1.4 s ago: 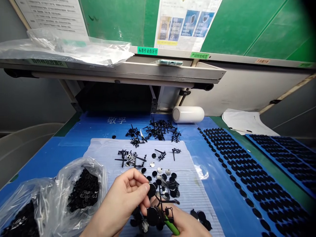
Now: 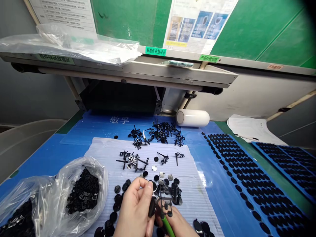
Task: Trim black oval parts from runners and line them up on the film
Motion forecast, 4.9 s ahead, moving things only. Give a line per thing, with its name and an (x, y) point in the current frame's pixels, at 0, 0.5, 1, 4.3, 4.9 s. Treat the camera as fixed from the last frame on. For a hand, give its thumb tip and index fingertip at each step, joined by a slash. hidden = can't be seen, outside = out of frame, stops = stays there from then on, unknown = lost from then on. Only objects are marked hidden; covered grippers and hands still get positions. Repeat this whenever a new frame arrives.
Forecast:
green-handled cutters: (166, 223) (157, 203) (157, 198) (161, 224) (164, 207)
black runner with oval parts: (160, 200) (148, 184) (146, 180) hidden hidden
black runner with oval parts: hidden hidden hidden (156, 205) (155, 185)
left hand: (153, 179)/(151, 195) (142, 180)/(143, 194) (141, 179)/(138, 194) (152, 178)/(146, 194) (146, 178)/(143, 195)
right hand: outside/(148, 220) (164, 223)/(145, 195) (163, 218)/(148, 184) (155, 232)/(142, 208) (168, 228)/(151, 202)

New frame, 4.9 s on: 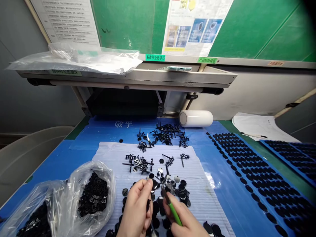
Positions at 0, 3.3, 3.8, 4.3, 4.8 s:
green-handled cutters: (172, 209) hidden (175, 224) (167, 206) (169, 204)
black runner with oval parts: hidden (169, 204) (169, 204) (162, 180) (163, 178)
left hand: (153, 179)/(150, 196) (164, 176)/(162, 196) (162, 177)/(160, 196) (154, 176)/(152, 192) (153, 178)/(151, 195)

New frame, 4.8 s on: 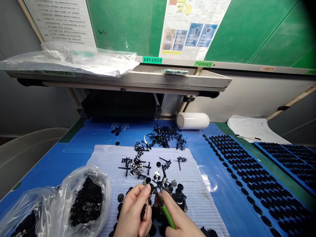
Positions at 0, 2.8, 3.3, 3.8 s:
green-handled cutters: (165, 211) hidden hidden (172, 233)
black runner with oval parts: hidden (174, 221) (172, 222) (168, 212)
left hand: (149, 184)/(146, 203) outside/(179, 202) (160, 185)/(162, 202) (156, 186)/(154, 205)

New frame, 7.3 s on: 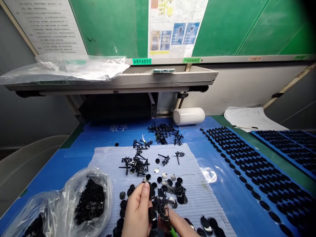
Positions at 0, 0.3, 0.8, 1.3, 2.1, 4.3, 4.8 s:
green-handled cutters: hidden (169, 233) (173, 236) (170, 232) (161, 206) hidden hidden
black runner with oval parts: (160, 203) (160, 207) (163, 209) (163, 207) (150, 182) hidden hidden
left hand: (148, 182)/(150, 199) (148, 184)/(148, 201) (155, 186)/(154, 203) (153, 184)/(151, 202) (143, 181)/(145, 196) (128, 100)/(126, 97) (149, 178)/(152, 174)

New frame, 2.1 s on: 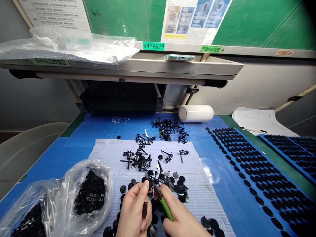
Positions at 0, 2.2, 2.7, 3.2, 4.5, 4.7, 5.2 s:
green-handled cutters: (164, 205) hidden hidden outside (169, 224) (167, 221) (166, 217)
black runner with oval parts: hidden hidden (167, 197) (174, 229) (163, 206) (163, 201) (160, 196)
left hand: (148, 180)/(150, 196) (133, 91)/(132, 88) (155, 178)/(156, 172) (165, 197)/(158, 211) (154, 202)/(154, 219) (154, 201)/(154, 220) (151, 198)/(153, 215)

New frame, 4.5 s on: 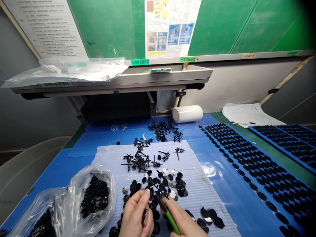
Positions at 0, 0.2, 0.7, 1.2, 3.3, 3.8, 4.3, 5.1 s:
green-handled cutters: (169, 217) (168, 214) (167, 212) (166, 209) (175, 158) stops
black runner with oval parts: (157, 193) (157, 188) (155, 185) (154, 182) hidden hidden hidden hidden
left hand: (149, 189)/(151, 205) (149, 188)/(151, 206) (146, 187)/(150, 203) (145, 183)/(149, 199) unknown
right hand: outside/(157, 209) (176, 236)/(157, 196) (174, 233)/(157, 195) (172, 226)/(155, 197) outside outside outside outside

